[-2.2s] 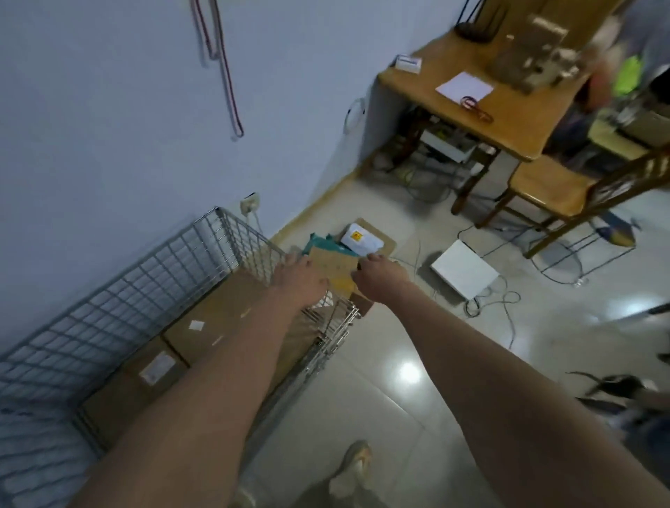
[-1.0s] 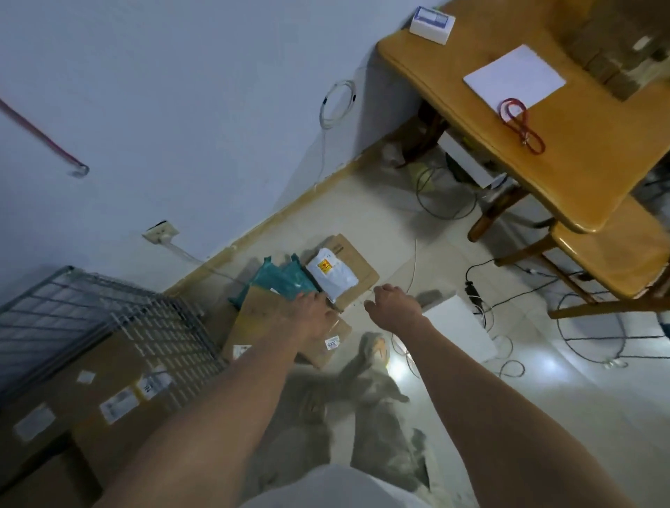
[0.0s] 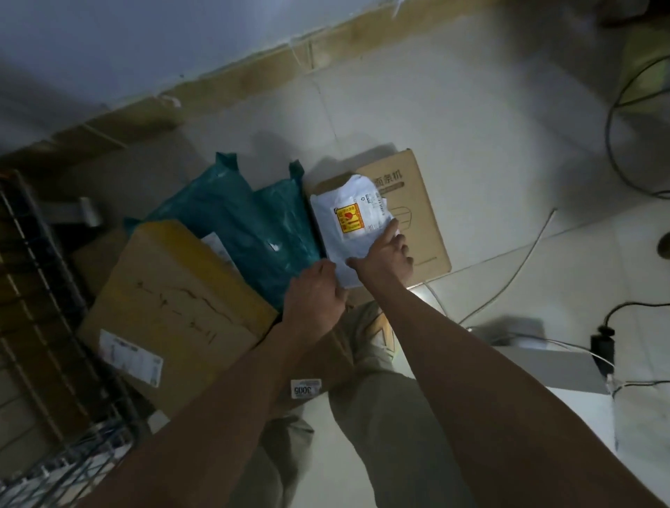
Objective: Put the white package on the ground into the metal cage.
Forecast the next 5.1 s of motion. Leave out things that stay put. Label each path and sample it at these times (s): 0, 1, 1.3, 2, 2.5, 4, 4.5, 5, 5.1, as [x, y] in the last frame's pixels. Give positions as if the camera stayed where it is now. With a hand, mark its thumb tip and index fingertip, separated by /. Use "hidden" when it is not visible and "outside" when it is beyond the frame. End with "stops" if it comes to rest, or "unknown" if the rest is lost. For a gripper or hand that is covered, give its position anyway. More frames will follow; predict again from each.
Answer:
white package with yellow sticker: [353, 227] hidden hidden hidden hidden outside outside outside outside

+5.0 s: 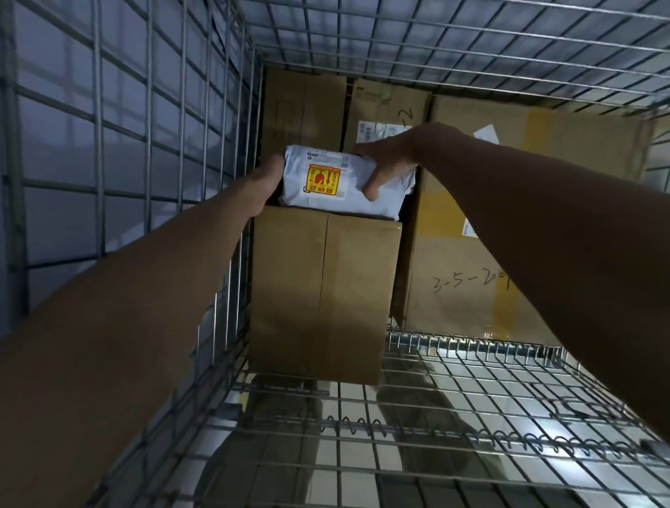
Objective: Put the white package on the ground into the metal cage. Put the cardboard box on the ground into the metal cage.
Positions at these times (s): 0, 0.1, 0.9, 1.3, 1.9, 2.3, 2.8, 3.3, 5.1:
white package with yellow sticker: [343, 182] [345, 183] [337, 192] [334, 195] [345, 195] [348, 193] [339, 190] stops
left hand: [280, 157]/[299, 179] [281, 158]/[299, 178] [315, 171]/[310, 190] [318, 173]/[292, 185] [327, 218]/[309, 195] [343, 217]/[317, 190] outside/[608, 265] unknown
right hand: [368, 201]/[351, 157] [365, 201]/[350, 158] [342, 201]/[352, 164] [348, 200]/[352, 167] [368, 226]/[370, 205] [355, 218]/[374, 199] outside unknown

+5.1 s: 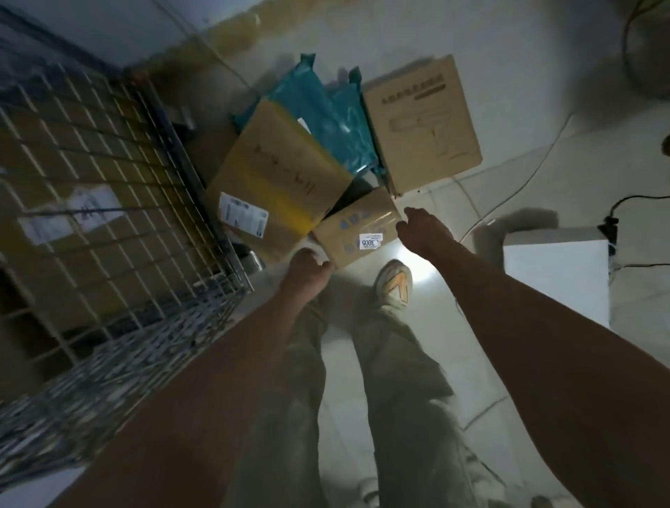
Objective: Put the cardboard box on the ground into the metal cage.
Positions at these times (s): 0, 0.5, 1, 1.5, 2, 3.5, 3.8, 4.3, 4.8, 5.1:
small cardboard box with green logo: [358, 227] [375, 240] [422, 249] hidden hidden outside outside outside outside outside
left hand: [328, 263]/[317, 263] [338, 233]/[331, 232] [342, 183]/[351, 209] unknown
right hand: [401, 223]/[409, 215] [402, 218]/[413, 222] [542, 229]/[525, 256] unknown

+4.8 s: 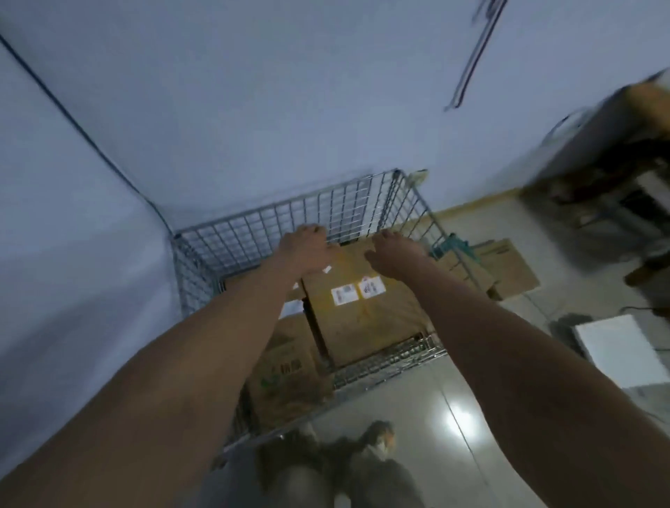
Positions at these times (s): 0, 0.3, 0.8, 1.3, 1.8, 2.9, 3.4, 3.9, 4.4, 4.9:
flat cardboard box with yellow tape: [466, 272] [466, 272] [466, 272] [466, 272] [466, 272] [466, 272] [454, 274] [449, 284] [507, 221] [581, 156]
left hand: [338, 244]/[322, 229] [541, 175]/[510, 146] outside outside outside [505, 236]/[488, 242] [462, 270]/[445, 270] [459, 279]/[448, 282] [485, 230]/[466, 229] [548, 174]/[512, 189]
right hand: [367, 249]/[377, 234] [565, 199]/[576, 195] outside outside outside [528, 245]/[523, 243] [476, 270]/[473, 264] [472, 274]/[467, 275] [542, 208]/[531, 214] [619, 126]/[592, 142]

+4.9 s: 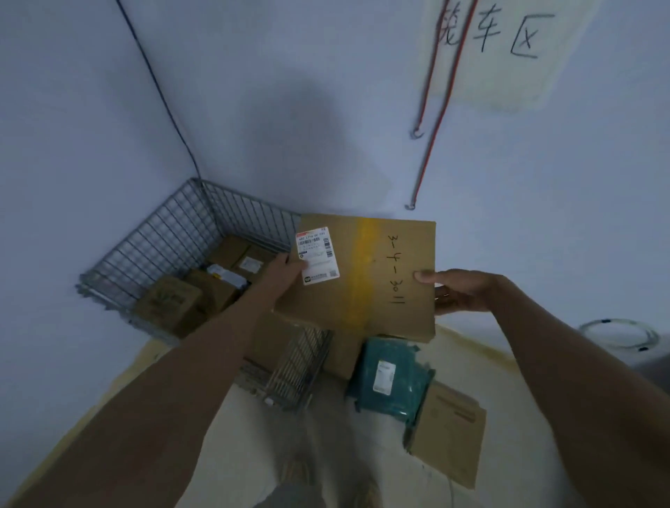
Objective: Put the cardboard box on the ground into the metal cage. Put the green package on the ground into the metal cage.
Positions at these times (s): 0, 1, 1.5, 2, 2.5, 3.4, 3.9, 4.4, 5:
flat cardboard box with yellow tape: [359, 275] [216, 268] [250, 309] [226, 362] stops
left hand: [308, 262]/[295, 260] [156, 243]/[163, 252] [213, 263]/[215, 282] [214, 320]/[210, 327] [205, 323]/[200, 328] [283, 353]/[297, 337] [333, 420]/[338, 397] [369, 383]/[362, 375] [371, 378]/[364, 373]
right hand: [415, 278]/[415, 287] [232, 260]/[251, 272] [278, 324]/[280, 321] [251, 350]/[248, 361] [252, 345]/[257, 354] [296, 406]/[310, 416] [374, 496]/[388, 506] [420, 410]/[425, 417] [412, 394]/[417, 398]

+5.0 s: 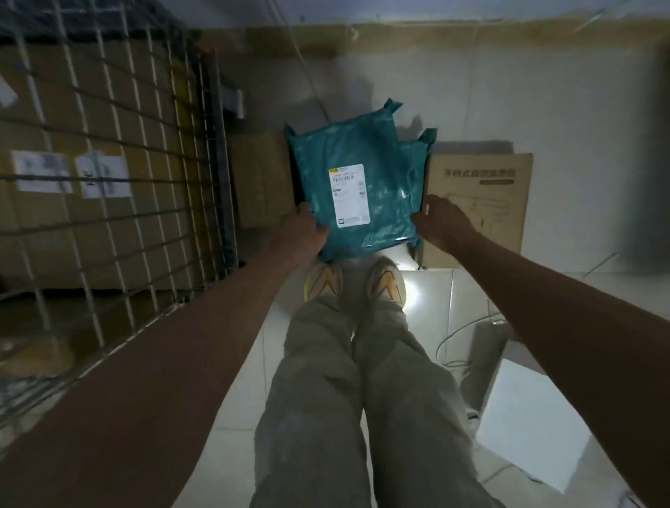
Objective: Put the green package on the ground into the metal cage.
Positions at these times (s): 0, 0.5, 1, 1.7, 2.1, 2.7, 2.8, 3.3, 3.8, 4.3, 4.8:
green plastic package with white label: [353, 189] [353, 182] [380, 206] hidden hidden outside outside outside outside outside outside
left hand: [323, 224]/[309, 215] [330, 206]/[322, 207] [329, 231]/[324, 224] unknown
right hand: [412, 214]/[422, 211] [393, 194]/[395, 196] [444, 228]/[442, 215] unknown

